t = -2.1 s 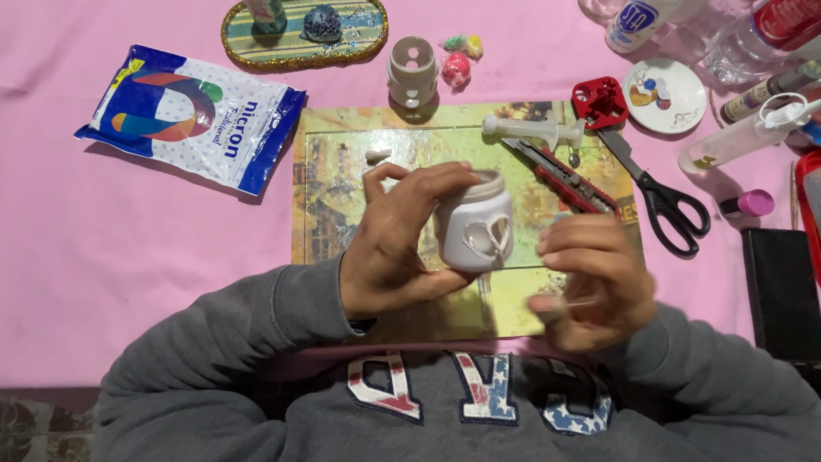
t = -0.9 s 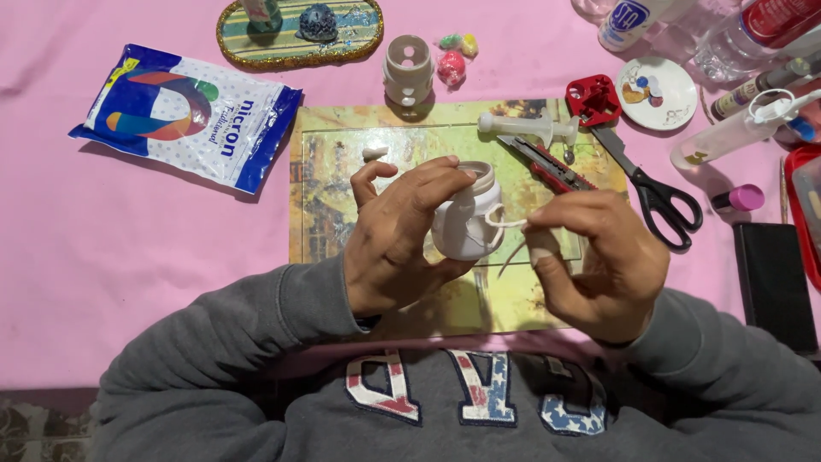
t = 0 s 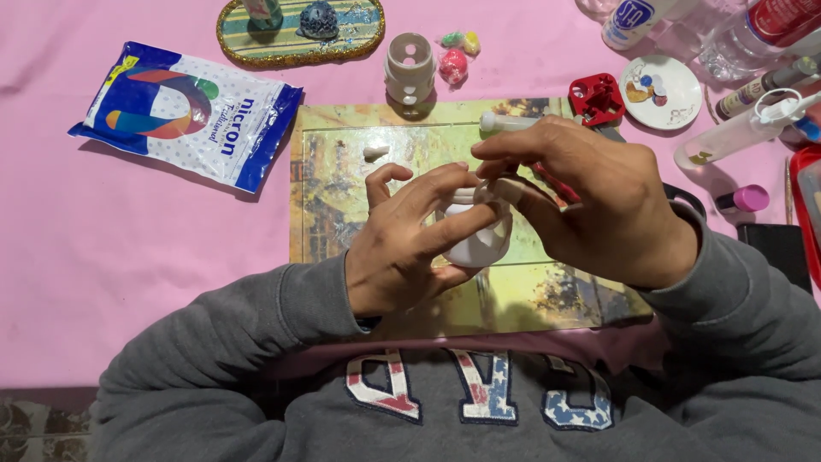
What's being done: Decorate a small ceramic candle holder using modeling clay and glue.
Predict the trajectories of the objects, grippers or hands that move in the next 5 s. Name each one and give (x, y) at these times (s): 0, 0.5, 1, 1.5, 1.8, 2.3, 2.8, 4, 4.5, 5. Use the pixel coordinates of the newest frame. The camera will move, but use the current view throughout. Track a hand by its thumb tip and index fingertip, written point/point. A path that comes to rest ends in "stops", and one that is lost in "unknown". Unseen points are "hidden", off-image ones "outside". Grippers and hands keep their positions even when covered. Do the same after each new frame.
thin white clay strip: (488, 195) (492, 206) (496, 224) (494, 235) (494, 233) (498, 233) (497, 238) stops
left hand: (476, 257)/(488, 214) (482, 246)/(491, 205) (481, 241)/(480, 213) (488, 246)/(474, 214) (486, 245)/(476, 219) (491, 248)/(480, 230) (487, 250)/(473, 231) (490, 253)/(487, 221) stops
right hand: (496, 184)/(486, 151) (508, 223)/(512, 198) (501, 245)/(511, 227) (491, 269)/(493, 253) (504, 266)/(515, 243) (510, 248)/(535, 227) (498, 278)/(508, 251) (542, 235)/(557, 211) (529, 249)/(537, 219) (542, 253)/(554, 237)

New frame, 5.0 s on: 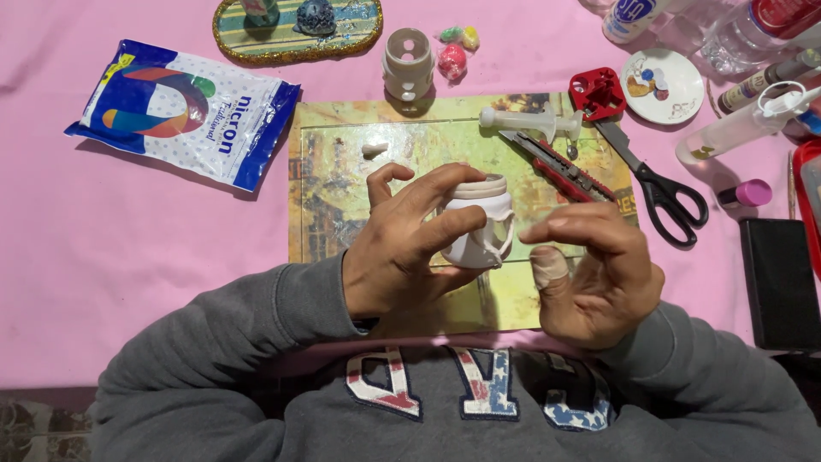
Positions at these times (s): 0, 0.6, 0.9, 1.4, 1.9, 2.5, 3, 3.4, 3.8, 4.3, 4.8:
white jar candle holder with heart cutouts: (477, 222) (477, 219) (477, 217) (477, 218) (475, 218) (480, 227) (483, 238) stops
thin white clay strip: (498, 240) (497, 245) (497, 237) (499, 231) (497, 230) (489, 246) (492, 263) (495, 267) stops
left hand: (491, 256)/(486, 219) (492, 253)/(478, 216) (493, 253)/(478, 217) (491, 249)/(483, 218) (487, 251)/(480, 225) (488, 267)/(466, 215) (475, 275)/(486, 248) (483, 276)/(483, 247) (482, 279)/(491, 245) (484, 277)/(494, 245) (485, 278)/(497, 247)
right hand: (541, 252)/(553, 236) (504, 269)/(518, 268) (506, 278)/(513, 258) (501, 273)/(502, 245) (490, 276)/(490, 240) (528, 275)/(514, 226) (539, 261)/(502, 241) (546, 245)/(510, 241) (553, 237)/(510, 246) (517, 242)/(518, 225) (516, 237)/(523, 212)

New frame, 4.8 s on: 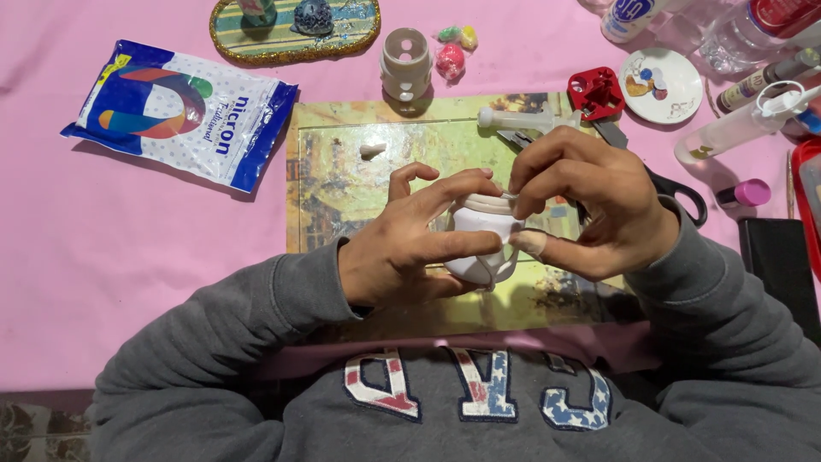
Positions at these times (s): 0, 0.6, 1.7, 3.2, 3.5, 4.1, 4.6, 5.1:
white jar candle holder with heart cutouts: (484, 239) (484, 239) (484, 237) (481, 233) (476, 223) (473, 211) stops
thin white clay strip: (496, 259) (489, 255) (493, 253) (492, 250) (488, 242) (490, 224) stops
left hand: (484, 276)/(495, 244) (482, 281)/(471, 226) (480, 286)/(466, 225) (488, 267)/(464, 221) (485, 255)/(460, 217) (478, 242)/(476, 222) (478, 242)/(469, 225) (479, 247)/(468, 225)
right hand: (513, 234)/(520, 210) (573, 284)/(505, 251) (560, 226)/(534, 231) (551, 239)/(526, 221) (531, 243)/(505, 223) (530, 272)/(503, 243) (513, 291)/(523, 280) (505, 298)/(512, 278)

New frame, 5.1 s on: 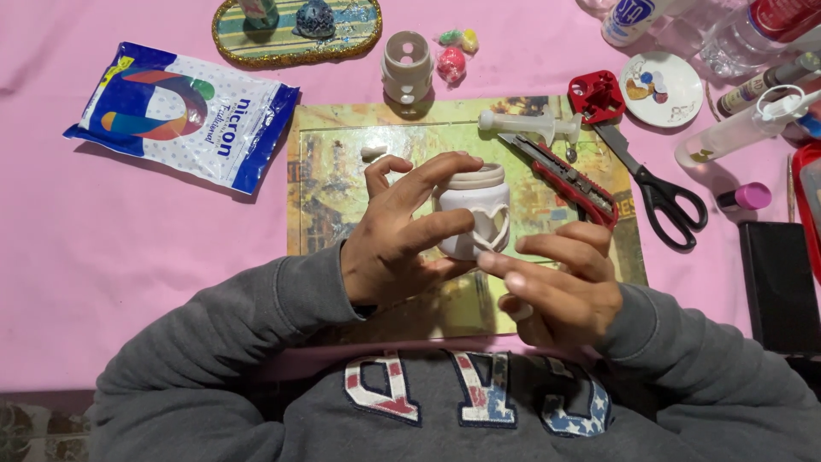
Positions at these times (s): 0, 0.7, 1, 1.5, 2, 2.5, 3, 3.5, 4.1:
red utility knife: (563, 177) (563, 177) (563, 177) (563, 177) (563, 177) (554, 170) (580, 171) (581, 286) (582, 265)
left hand: (481, 248)/(470, 227) (487, 253)/(460, 224) (486, 252)/(460, 223) (483, 255)/(456, 216) (484, 254)/(455, 215) (472, 262)/(445, 201) (472, 260)/(441, 198) (473, 259)/(446, 203) (474, 261)/(446, 204)
right hand: (506, 299)/(513, 279) (515, 313)/(510, 253) (526, 320)/(524, 269) (530, 317)/(534, 291) (529, 315)/(529, 279) (573, 193)/(586, 173) (591, 206)/(609, 179) (615, 300)/(599, 264) (596, 271)/(580, 248)

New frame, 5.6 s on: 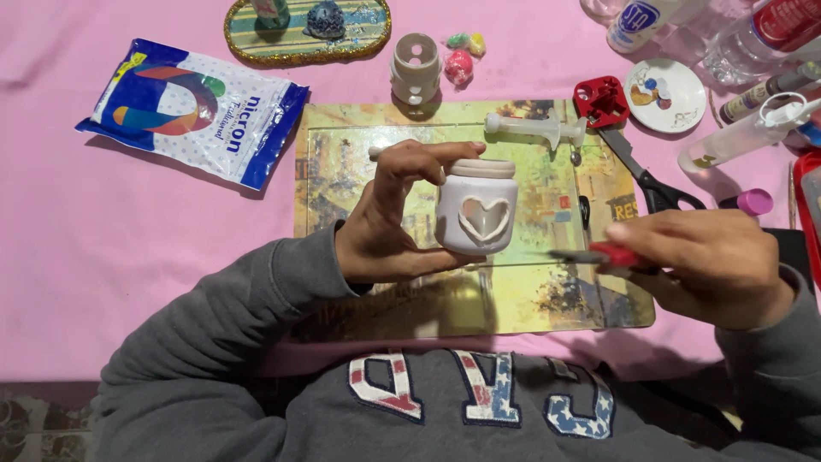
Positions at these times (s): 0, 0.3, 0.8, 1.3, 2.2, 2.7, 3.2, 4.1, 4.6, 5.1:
white jar candle holder with heart cutouts: (477, 207) (465, 190) (468, 196) (466, 196) (467, 199) (472, 206) (474, 211) (477, 212) (464, 199) (463, 199)
red utility knife: (613, 255) (577, 191) (538, 202) stops
left hand: (472, 256)/(439, 181) (487, 249)/(430, 188) (486, 251)/(430, 196) (473, 246)/(424, 201) (474, 250)/(425, 197) (471, 256)/(430, 195) (474, 259)/(428, 191) (469, 263)/(432, 198) (479, 252)/(420, 206) (473, 251)/(416, 219)
right hand: (629, 267)/(612, 229) (576, 225)/(590, 176) (538, 229)/(553, 191) (531, 251)/(534, 241) (502, 257)/(499, 239) (505, 254)/(486, 251) (514, 268)/(504, 258) (528, 229)/(547, 205) (509, 243)/(549, 232) (486, 240)/(532, 231)

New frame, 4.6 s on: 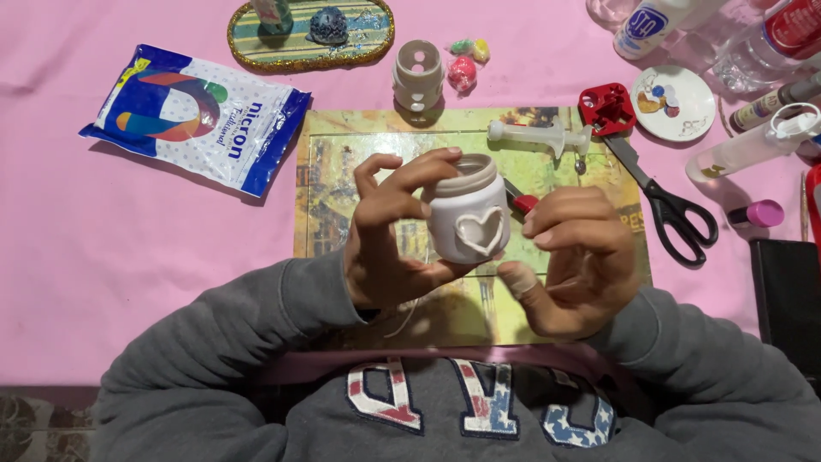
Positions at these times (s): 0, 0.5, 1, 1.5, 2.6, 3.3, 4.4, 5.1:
white jar candle holder with heart cutouts: (468, 210) (466, 210) (467, 213) (473, 227) (478, 234) (474, 227) (475, 219) (474, 216)
thin white clay strip: (480, 230) (479, 232) (480, 236) (480, 247) (484, 252) (484, 244) (486, 237) (484, 233)
left hand: (482, 263)/(424, 217) (476, 262)/(421, 230) (480, 263)/(418, 229) (489, 279)/(417, 222) (484, 276)/(431, 225) (479, 270)/(428, 213) (475, 268)/(429, 208) (483, 267)/(426, 204)
right hand: (512, 255)/(552, 244) (489, 251)/(535, 243) (506, 254)/(550, 244) (547, 285)/(555, 274) (559, 289)/(552, 270) (576, 293)/(561, 270) (524, 296)/(520, 302) (521, 316)/(520, 291)

